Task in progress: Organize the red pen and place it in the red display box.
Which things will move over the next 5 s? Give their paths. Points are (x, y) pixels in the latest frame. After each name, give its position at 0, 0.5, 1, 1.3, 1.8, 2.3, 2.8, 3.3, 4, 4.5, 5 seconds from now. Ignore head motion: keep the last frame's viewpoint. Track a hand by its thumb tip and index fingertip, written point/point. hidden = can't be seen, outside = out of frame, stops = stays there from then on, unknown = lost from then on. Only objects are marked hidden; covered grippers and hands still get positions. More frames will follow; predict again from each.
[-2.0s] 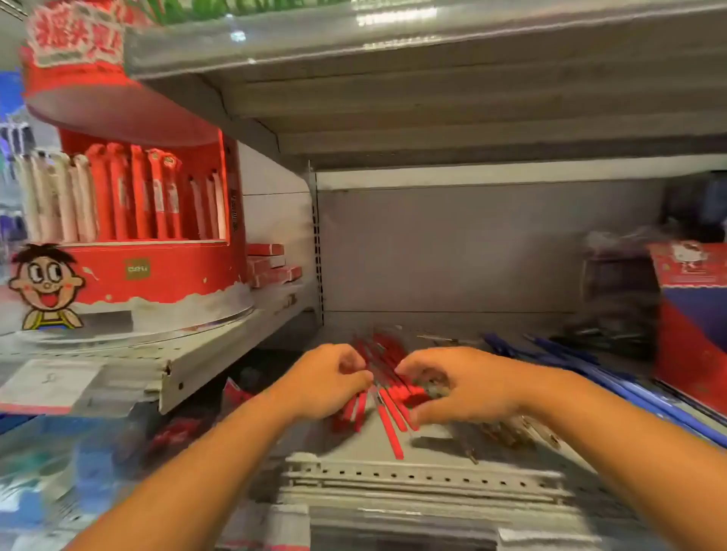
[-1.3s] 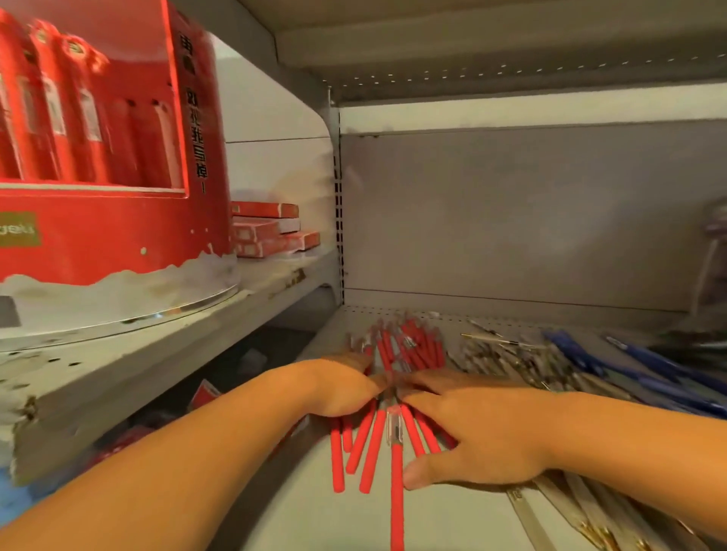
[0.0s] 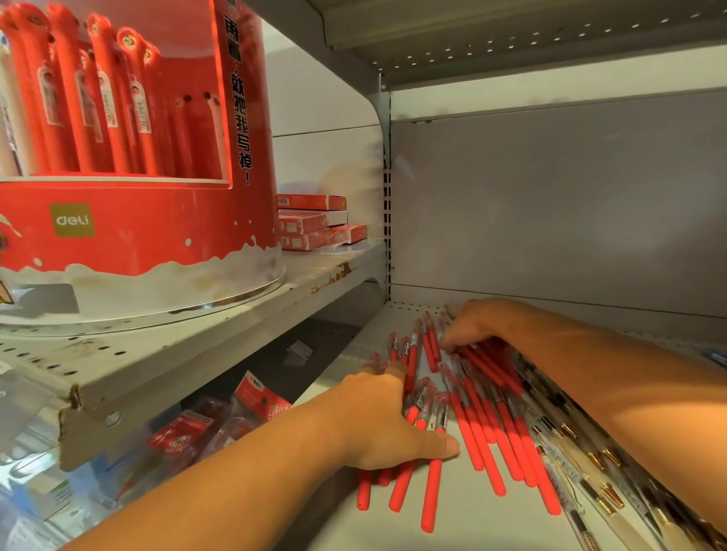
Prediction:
pile of red pens: (452, 432) (452, 429) (455, 428) (437, 442) (454, 437) (463, 441) (459, 442) (462, 427) (480, 436) (479, 437) (483, 429)
handful of red pens: (486, 359) (492, 360) (507, 339) (495, 411) (484, 412) hidden hidden hidden hidden hidden hidden
left hand: (465, 439)/(425, 390) (461, 433)/(423, 374) (455, 409)/(425, 377) (442, 403)/(428, 385) (470, 434)/(442, 399) (478, 437)/(466, 371) (509, 449)/(484, 388) (488, 546)/(495, 388) (512, 510)/(513, 410) (513, 507)/(513, 410) (521, 496)/(502, 405)
right hand: (446, 346)/(459, 348) (452, 351)/(461, 342) (454, 314)/(467, 318) (452, 391)/(452, 399) (471, 406)/(456, 385) (526, 459)/(493, 437) (518, 411)/(494, 416) (473, 364)/(451, 360) (507, 398)/(468, 370) (434, 356)/(432, 366) (418, 322)/(438, 330)

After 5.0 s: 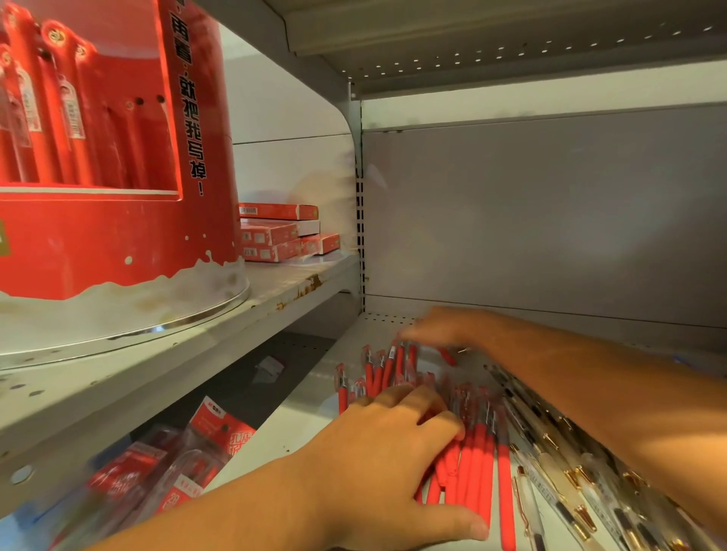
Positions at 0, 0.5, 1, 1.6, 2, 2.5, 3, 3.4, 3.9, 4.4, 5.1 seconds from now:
pile of red pens: (454, 452) (451, 453) (449, 451) (449, 447) (453, 450) (447, 467) (444, 461) (449, 464) (452, 456) (453, 460) (424, 448)
small bunch of red pens: (392, 366) (393, 373) (411, 368) (416, 369) (414, 364) (452, 343) (462, 452) hidden hidden hidden hidden
left hand: (492, 524)/(473, 423) (482, 516)/(469, 420) (477, 510)/(466, 418) (479, 507)/(468, 421) (481, 509)/(470, 422) (468, 429)/(444, 391) (475, 545)/(451, 406) outside/(471, 414) outside/(495, 417) (498, 550)/(492, 413) (414, 412)/(392, 377)
right hand: (390, 335)/(411, 343) (371, 362)/(389, 369) (401, 354)/(413, 355) (404, 352)/(416, 332) (400, 341)/(405, 348) (438, 306)/(437, 308) (420, 357)/(423, 366) (470, 385)/(455, 358) (429, 369)/(437, 387) (423, 353)/(417, 370) (433, 452)/(407, 409)

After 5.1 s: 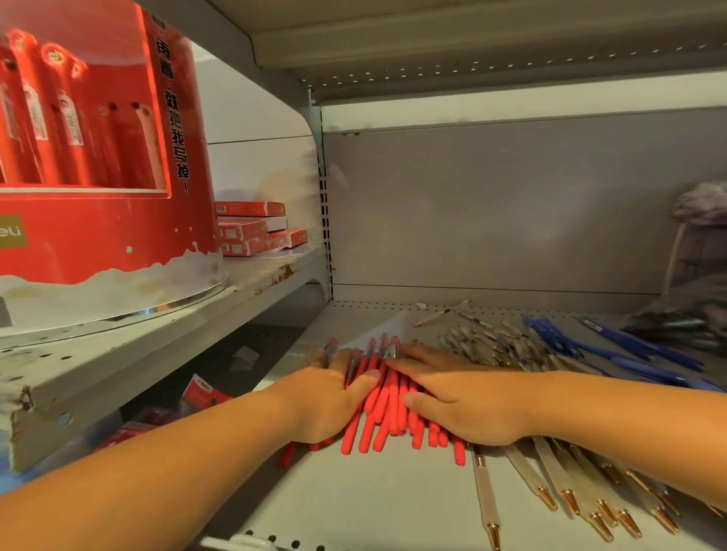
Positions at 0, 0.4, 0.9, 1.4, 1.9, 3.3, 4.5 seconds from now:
pile of red pens: (389, 398) (389, 400) (378, 401) (385, 403) (392, 402) (373, 388) (376, 382)
left hand: (379, 371)/(361, 349) (380, 440)/(369, 381) (327, 475)/(345, 376) (367, 474)/(372, 359) (391, 457)/(388, 361) (388, 373)/(363, 350) (410, 437)/(369, 343)
right hand: (395, 396)/(373, 369) (378, 364)/(367, 339) (317, 350)/(319, 358) (351, 339)/(352, 352) (350, 334)/(363, 348) (407, 392)/(393, 380) (404, 347)/(378, 334)

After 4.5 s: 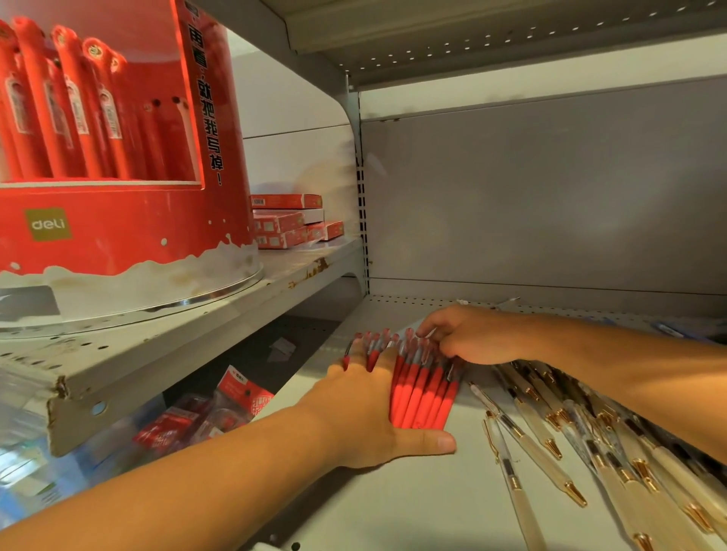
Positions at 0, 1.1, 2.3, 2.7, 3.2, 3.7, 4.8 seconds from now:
pile of red pens: (411, 384) (422, 408) stops
bunch of white pens with gold tips: (579, 426) (547, 377) (560, 379) (548, 386) (543, 414) (535, 417) (516, 404)
left hand: (447, 448)/(404, 341) (508, 362)/(501, 368) (513, 377)/(519, 360) (504, 372)/(520, 357) (529, 392)/(523, 374) (511, 384)/(518, 373) (525, 405)/(515, 403)
right hand: (442, 348)/(414, 332) (488, 325)/(474, 315) outside/(484, 469) (519, 545)/(488, 455) (531, 510)/(495, 421) (525, 488)/(507, 423) (497, 367)/(518, 358)

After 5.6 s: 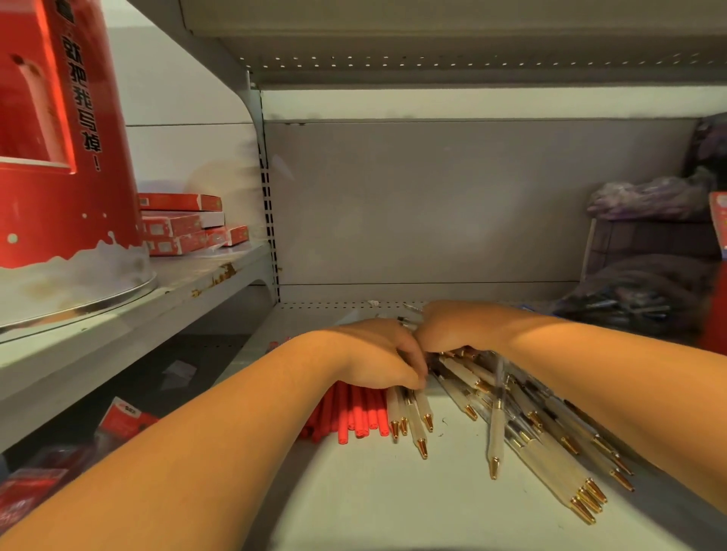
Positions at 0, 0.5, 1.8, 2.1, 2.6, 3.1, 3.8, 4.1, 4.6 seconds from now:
bunch of white pens with gold tips: (432, 389) (435, 395) (431, 402) (431, 401) (425, 404) (418, 403) (410, 400) (413, 404) (411, 408)
left hand: (423, 376)/(431, 375) (417, 333)/(398, 337) (433, 348)/(408, 335) (434, 326)/(411, 334) (424, 355)/(431, 360) (428, 365)/(411, 356) (424, 370)/(414, 369) (408, 346)/(401, 363) (428, 365)/(406, 369)
right hand: (412, 348)/(424, 350) (414, 385)/(417, 387) (449, 390)/(441, 393) (445, 392)/(430, 381) (451, 387)/(438, 380) (455, 385)/(435, 367) (453, 373)/(454, 376) (415, 378)/(424, 378) (426, 441)/(439, 401)

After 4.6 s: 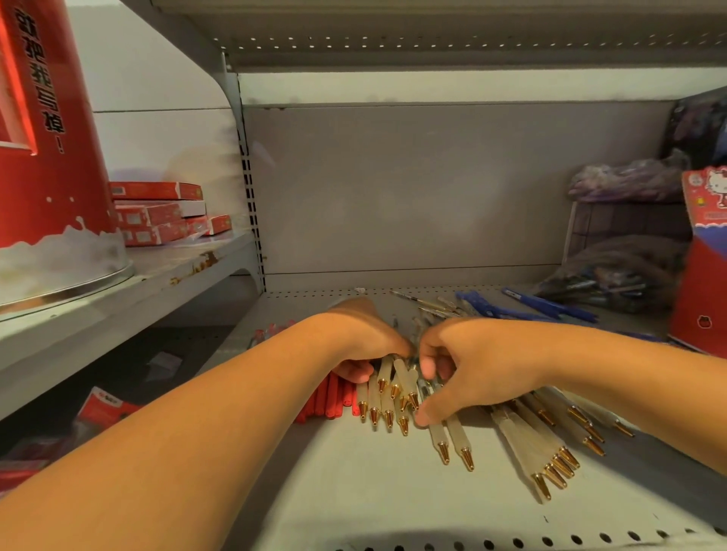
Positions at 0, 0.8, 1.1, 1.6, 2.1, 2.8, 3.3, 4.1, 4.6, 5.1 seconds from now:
bunch of white pens with gold tips: (395, 389) (402, 384) (404, 384) (405, 387) (404, 388) (408, 393) (414, 391) (412, 393) (416, 381) (412, 380)
left hand: (412, 348)/(391, 352) (418, 333)/(390, 342) (403, 340)/(375, 336) (409, 353)/(380, 343) (407, 354)/(377, 346) (367, 366)/(371, 356) (372, 368)/(359, 364) (373, 344)/(368, 352) (386, 362)/(371, 372) (397, 334)/(382, 350)
right hand: (409, 419)/(422, 381) (427, 411)/(415, 390) (420, 303)/(420, 312) (380, 308)/(385, 310) (417, 299)/(423, 300) (388, 363)/(360, 366) (396, 371)/(377, 375) (391, 372)/(368, 385) (421, 349)/(390, 334) (426, 379)/(395, 339)

